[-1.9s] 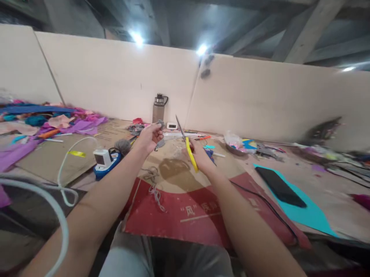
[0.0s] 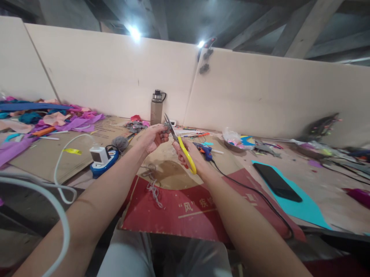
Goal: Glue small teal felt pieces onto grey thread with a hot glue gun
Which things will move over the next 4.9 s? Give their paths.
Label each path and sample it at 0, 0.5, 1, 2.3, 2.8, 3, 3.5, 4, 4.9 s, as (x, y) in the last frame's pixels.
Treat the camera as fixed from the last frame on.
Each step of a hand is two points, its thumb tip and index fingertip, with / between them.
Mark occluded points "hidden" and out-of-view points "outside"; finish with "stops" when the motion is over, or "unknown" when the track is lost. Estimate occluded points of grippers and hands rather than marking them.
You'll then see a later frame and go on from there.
scissors with yellow and red handles: (180, 144) (181, 143) (181, 143) hidden (186, 165) stops
small teal felt piece: (165, 128) (166, 127) (167, 127) (164, 124) (168, 129) (175, 133) (184, 135) (194, 129) (181, 141)
left hand: (168, 128)/(166, 128) (169, 128)/(168, 128) (169, 128)/(167, 129) (168, 128)/(163, 126) (167, 131)/(166, 126) (171, 135)/(172, 131) (178, 134)/(177, 136) (180, 141)/(176, 145) (176, 142)/(174, 140)

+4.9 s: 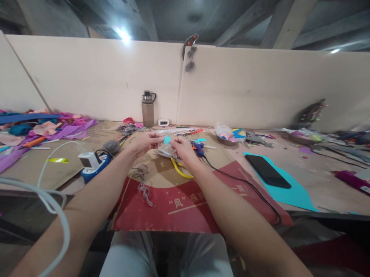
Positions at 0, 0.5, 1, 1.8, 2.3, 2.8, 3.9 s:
small teal felt piece: (167, 140) (156, 138) (153, 150) stops
length of grey thread: (142, 185) (142, 185) (144, 184) (193, 135) (159, 136) (121, 150) (150, 137)
left hand: (164, 141)/(163, 139) (157, 138)/(154, 137) (152, 140)/(149, 140) (166, 150)/(166, 156) (160, 136)/(162, 144) unknown
right hand: (169, 142)/(172, 145) (166, 153)/(169, 150) (148, 168)/(148, 170) (223, 121)/(223, 122) (169, 136)/(167, 123) (184, 148)/(182, 156) (191, 131)/(193, 121)

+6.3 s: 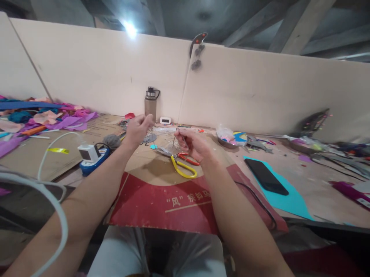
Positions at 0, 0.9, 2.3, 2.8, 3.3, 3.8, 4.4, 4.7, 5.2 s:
small grey felt piece: hidden hidden hidden hidden (151, 138) (151, 138) (151, 138) (166, 135) (167, 136)
length of grey thread: (174, 139) (150, 139) (149, 155) (162, 136) (155, 163) (157, 175) stops
right hand: (180, 131)/(176, 134) (181, 133)/(174, 132) (164, 145)/(165, 129) (173, 135)/(173, 137) (165, 166)/(164, 173) (164, 155)/(168, 160) (165, 146)/(165, 147) (174, 137)/(171, 125) (172, 135)/(170, 135)

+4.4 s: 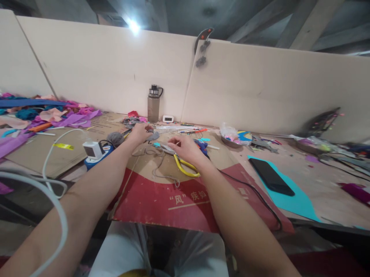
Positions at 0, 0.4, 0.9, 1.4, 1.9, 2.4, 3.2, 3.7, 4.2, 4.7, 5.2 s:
small grey felt piece: (154, 135) (169, 132) (170, 133) (162, 130) (165, 127) (171, 135) (175, 129) (174, 129) (154, 121) (152, 125) (151, 131)
left hand: (152, 134)/(153, 130) (170, 135)/(172, 126) (171, 137)/(174, 123) (165, 131)/(165, 125) (164, 128)/(165, 121) (170, 127)/(176, 128) (171, 133)/(173, 129) (171, 133)/(173, 126) (154, 124)/(152, 120) (152, 127)/(148, 123) (151, 135)/(150, 133)
right hand: (168, 144)/(168, 145) (177, 135)/(175, 123) (175, 133)/(173, 132) (191, 121)/(190, 128) (173, 139)/(169, 126) (175, 133)/(175, 136) (179, 133)/(178, 133) (177, 133)/(173, 136) (175, 139)/(172, 137) (170, 147)/(170, 150) (174, 150)/(175, 151)

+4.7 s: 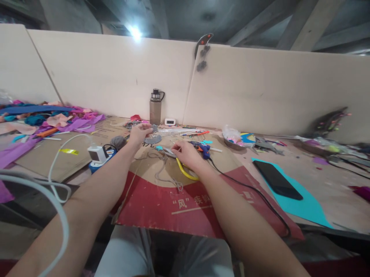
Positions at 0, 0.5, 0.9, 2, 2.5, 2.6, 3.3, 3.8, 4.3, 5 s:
small teal felt piece: (160, 148) (160, 148) (160, 148) (165, 130) (165, 134) (166, 133) (158, 128) (162, 132) (165, 137) (173, 136)
length of grey thread: (161, 175) (161, 175) (161, 175) (161, 175) (161, 175) (161, 174) (163, 149) (174, 135) (177, 134) (181, 136)
left hand: (154, 130)/(151, 126) (153, 138)/(152, 136) (158, 150)/(160, 148) (166, 129)/(163, 129) (167, 133)/(165, 133) (168, 133)/(166, 134) (162, 129)/(158, 130) (164, 134)/(161, 136) (165, 140)/(164, 140) (174, 138)/(173, 137)
right hand: (173, 150)/(172, 153) (177, 153)/(178, 154) (183, 162)/(175, 156) (180, 186)/(181, 180) (179, 184)/(178, 179) (179, 183)/(178, 181) (189, 145)/(185, 146) (190, 134)/(190, 133) (195, 128)/(195, 124) (184, 133)/(183, 135)

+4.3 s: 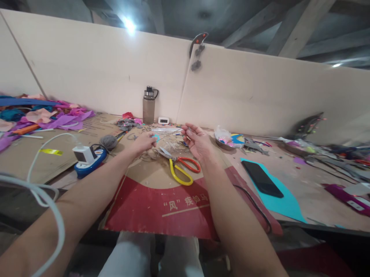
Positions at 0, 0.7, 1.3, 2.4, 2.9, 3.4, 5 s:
small teal felt piece: (157, 138) (164, 137) (157, 138) hidden hidden hidden hidden
length of grey thread: (169, 136) (172, 138) (172, 142) (133, 179) (143, 184) stops
left hand: (158, 141)/(156, 141) (166, 139)/(166, 139) (162, 134)/(163, 133) (112, 100)/(115, 100) (157, 129)/(155, 132) (161, 131)/(158, 136) (164, 136)/(161, 140)
right hand: (187, 130)/(188, 125) (177, 135)/(175, 137) (172, 137)/(174, 137) (142, 189)/(130, 187) (162, 163)/(147, 143) (167, 199)/(163, 202) unknown

